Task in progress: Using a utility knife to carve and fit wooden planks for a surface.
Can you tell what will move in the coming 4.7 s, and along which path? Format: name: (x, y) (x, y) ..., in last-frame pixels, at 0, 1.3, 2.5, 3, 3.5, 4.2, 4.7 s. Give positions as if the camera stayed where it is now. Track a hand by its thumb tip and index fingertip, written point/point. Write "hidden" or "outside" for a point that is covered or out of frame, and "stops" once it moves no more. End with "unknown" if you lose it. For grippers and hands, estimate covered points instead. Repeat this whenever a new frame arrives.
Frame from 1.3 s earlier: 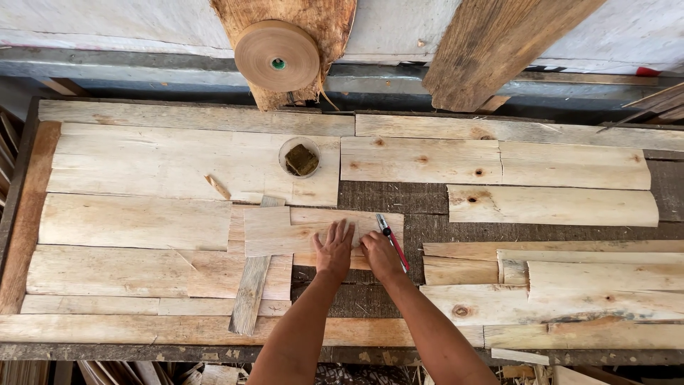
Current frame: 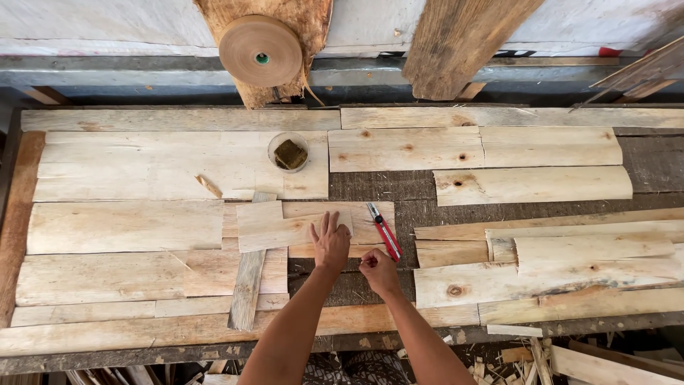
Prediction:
left hand: (348, 235)/(344, 236) (342, 258)/(341, 231) (339, 257)/(341, 231) (339, 257)/(342, 232) (339, 257)/(343, 231) (334, 253)/(337, 233) (325, 242)/(322, 212)
right hand: (361, 265)/(363, 261) (357, 239)/(356, 226) (359, 242)/(361, 239) (362, 244)/(365, 243) (359, 245)/(361, 241) (363, 227)/(365, 226) (347, 270)/(346, 264)

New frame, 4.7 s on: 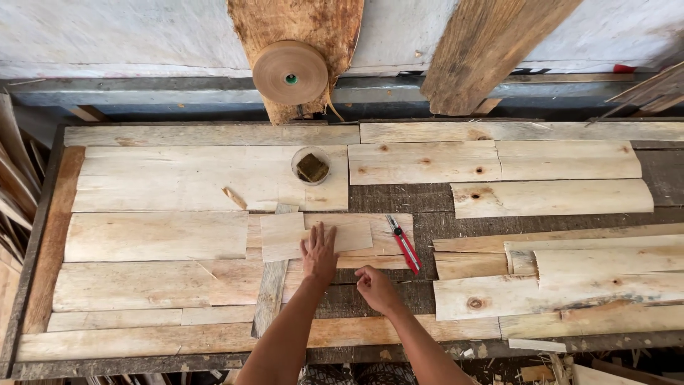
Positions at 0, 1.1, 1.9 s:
notched pale wood veneer piece: (314, 236) (335, 242) (377, 195)
left hand: (337, 255)/(333, 226) (319, 233)/(318, 233) (338, 221)/(327, 210)
right hand: (358, 283)/(357, 277) (385, 261)/(382, 258) (419, 209)/(424, 199)

